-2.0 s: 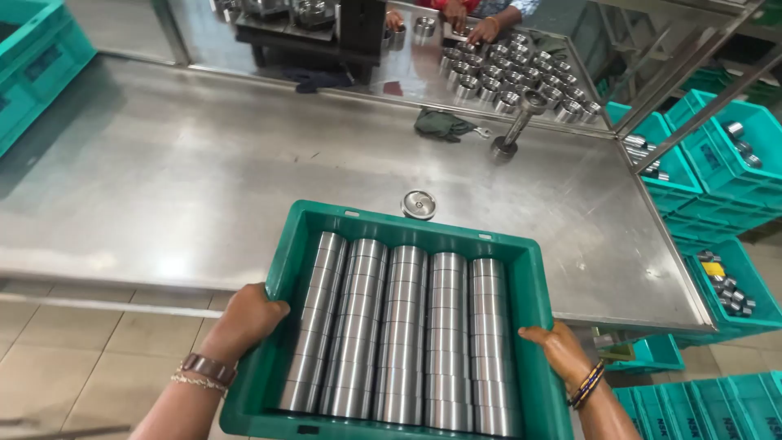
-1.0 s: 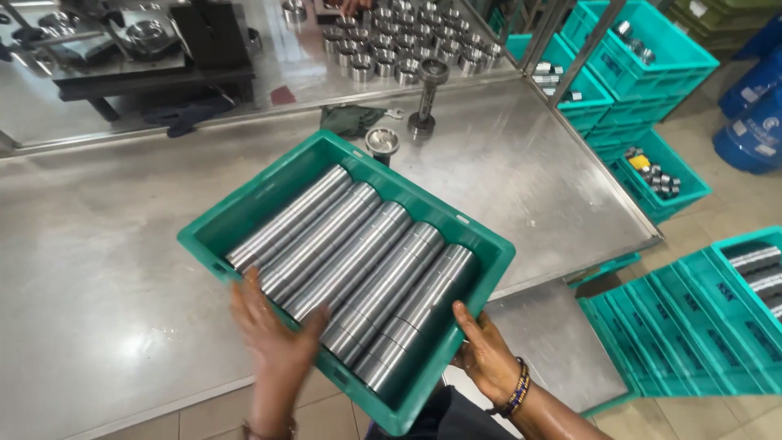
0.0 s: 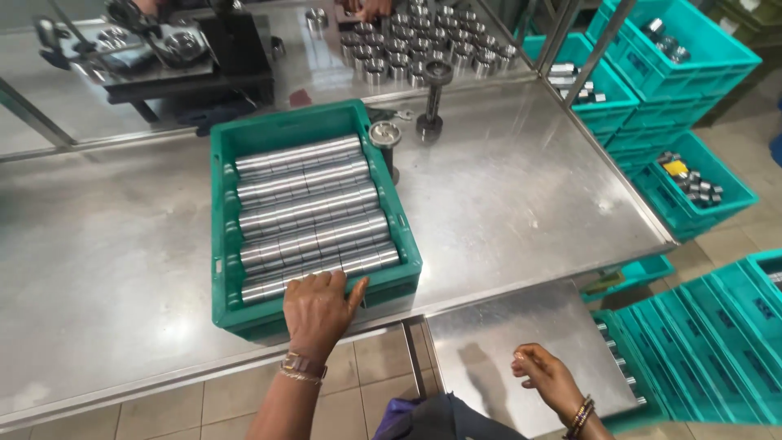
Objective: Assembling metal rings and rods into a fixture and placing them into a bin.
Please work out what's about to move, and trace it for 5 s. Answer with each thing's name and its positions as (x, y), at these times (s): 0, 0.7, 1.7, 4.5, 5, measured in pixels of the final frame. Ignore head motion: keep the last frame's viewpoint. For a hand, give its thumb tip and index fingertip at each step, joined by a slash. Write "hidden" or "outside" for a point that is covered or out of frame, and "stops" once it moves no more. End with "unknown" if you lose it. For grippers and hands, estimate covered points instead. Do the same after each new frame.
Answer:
green crate of stacked steel rings: (312, 218) (303, 211) (286, 209) stops
left hand: (367, 280)/(339, 292) (373, 282)/(343, 290) outside (502, 432)/(459, 257) (345, 295)/(309, 237)
right hand: (521, 359)/(516, 357) (530, 373)/(530, 376) (576, 411)/(579, 411) (562, 395)/(559, 395) (566, 422)/(564, 414)

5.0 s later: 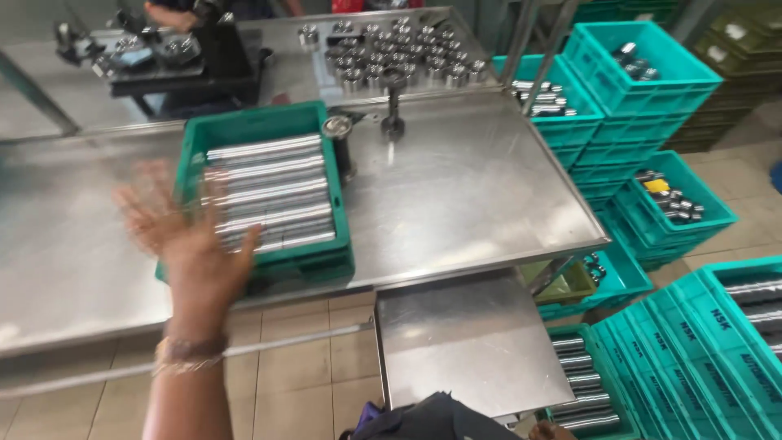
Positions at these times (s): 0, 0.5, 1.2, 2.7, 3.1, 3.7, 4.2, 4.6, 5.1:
green crate of stacked steel rings: (263, 196) (263, 196) (263, 196) (263, 196) (272, 197) (288, 200) (291, 193) (277, 173) (283, 187)
left hand: (260, 230)/(219, 166) (290, 307)/(289, 264) (205, 220)/(163, 170) unknown
right hand: (525, 429)/(526, 422) (537, 436)/(530, 424) (360, 247)/(396, 203) (434, 193)/(461, 176) (434, 198)/(461, 183) (438, 207)/(464, 191) (440, 213)/(464, 194) (443, 216)/(464, 197) (430, 222)/(437, 191)

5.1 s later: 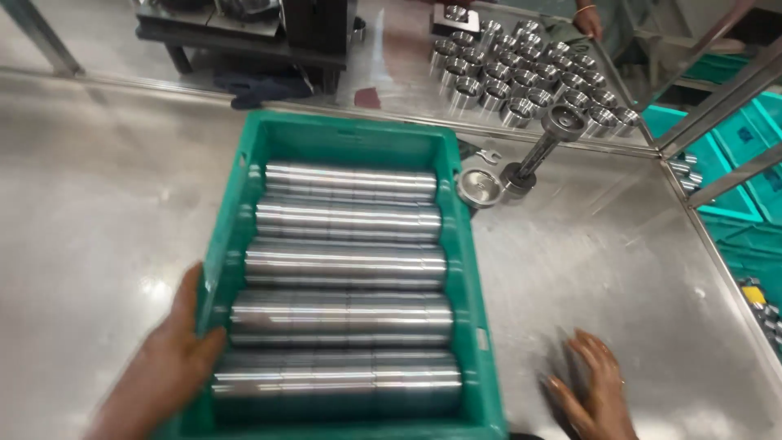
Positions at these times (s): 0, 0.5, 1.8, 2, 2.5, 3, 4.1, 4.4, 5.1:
green crate of stacked steel rings: (346, 281) (385, 303) (420, 261) (435, 294) (425, 307) (429, 349) (438, 356) stops
dark double-ended plug gauge with cupped head: (539, 153) (539, 153) (539, 153) (550, 158) (647, 312) (648, 413) outside outside outside
black-handled plug gauge with shiny swirl head: (474, 196) (466, 207) (558, 278) stops
left hand: (217, 335)/(189, 266) (355, 396)/(335, 348) (480, 372)/(446, 379) (497, 399)/(447, 406) (482, 390)/(427, 396) (474, 387)/(428, 403) outside outside outside
right hand: (551, 376)/(572, 333) (470, 217)/(455, 182) (577, 122)/(629, 76) (546, 145)/(556, 109) (646, 303)/(650, 267) (643, 403)/(645, 371) outside outside outside

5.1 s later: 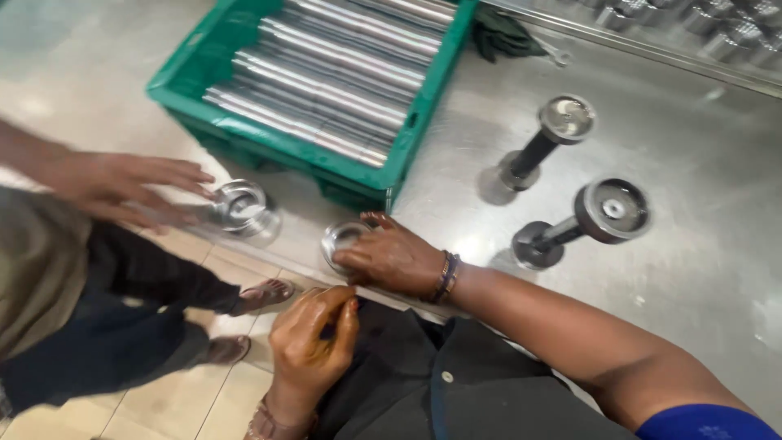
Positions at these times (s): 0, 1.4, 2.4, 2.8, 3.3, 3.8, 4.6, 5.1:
dark double-ended plug gauge with cupped head: (572, 229) (517, 203) (505, 204) (455, 175) (477, 172) (460, 200) (475, 215) (475, 215)
shiny steel ring: (346, 246) (586, 199) (621, 157) (561, 240) (570, 235) (568, 250) stops
shiny steel ring: (242, 209) (242, 209) (242, 209) (242, 209) (242, 209) (242, 209) (242, 209) (332, 208)
left hand: (351, 298)/(349, 292) (540, 224)/(534, 208) (527, 219)/(523, 205) (452, 140)/(447, 162) (462, 145)/(457, 168) (484, 204)/(488, 197) (277, 232)/(253, 225) (338, 252)/(344, 238)
right hand: (351, 280)/(337, 255) (593, 249)/(554, 171) (635, 214)/(617, 96) (533, 275)/(562, 209) (524, 273)/(566, 204) (548, 277)/(558, 221) (582, 248)/(597, 209) (513, 293)/(548, 182)

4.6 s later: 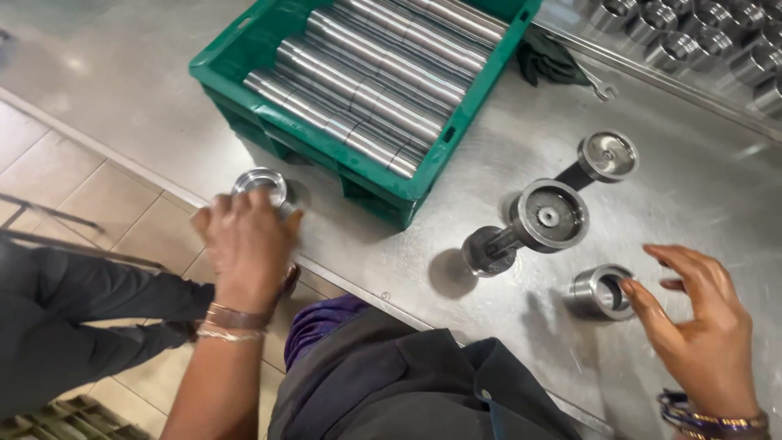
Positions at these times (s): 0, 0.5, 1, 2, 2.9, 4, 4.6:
dark double-ended plug gauge with cupped head: (516, 235) (516, 235) (516, 235) (514, 202) (504, 188) (511, 187) (511, 187)
shiny steel ring: (602, 293) (602, 293) (602, 293) (602, 293) (602, 293) (616, 282) (430, 256)
shiny steel ring: (262, 192) (368, 199) (584, 206) (619, 188) (590, 266) (682, 339) (607, 313)
left hand: (302, 215)/(279, 203) (371, 246)/(378, 232) (497, 230)/(496, 178) (536, 223)/(538, 208) (509, 154)/(497, 176) (586, 305)/(612, 291) (414, 287)/(420, 247)
right hand: (622, 285)/(646, 246) (556, 321)/(619, 207) (579, 254)/(546, 167) (599, 246)/(583, 153) (549, 293)/(595, 226) (668, 339)/(713, 325) (597, 326)/(633, 287)

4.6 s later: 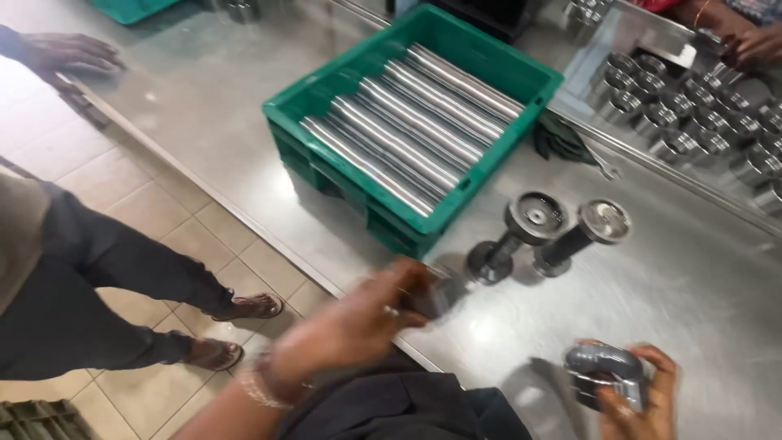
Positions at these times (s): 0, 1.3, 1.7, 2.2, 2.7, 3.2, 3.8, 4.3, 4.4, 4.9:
dark double-ended plug gauge with cupped head: (513, 241) (513, 241) (513, 241) (528, 208) (568, 167) stops
black-handled plug gauge with shiny swirl head: (574, 241) (574, 241) (574, 241) (589, 252) (581, 278) (561, 274) stops
shiny steel ring: (437, 295) (218, 148) (218, 148) hidden hidden hidden hidden hidden hidden hidden
shiny steel ring: (605, 373) (252, 183) (252, 183) hidden hidden hidden hidden hidden hidden hidden
left hand: (421, 318)/(430, 282) (269, 238)/(275, 227) (506, 279)/(496, 225) (537, 224)/(530, 191) (539, 221)/(543, 190) (386, 194)/(383, 162) (359, 187)/(384, 161) (364, 177)/(382, 160) (372, 181)/(382, 157) (379, 180)/(385, 152)
right hand: (595, 384)/(630, 348) (281, 245)/(284, 202) (569, 327)/(588, 302) (573, 244)/(590, 215) (569, 270)/(588, 238) (415, 213)/(420, 192) (398, 210)/(400, 194) (391, 210)/(383, 192) (389, 207)/(383, 190) (394, 203)/(395, 192)

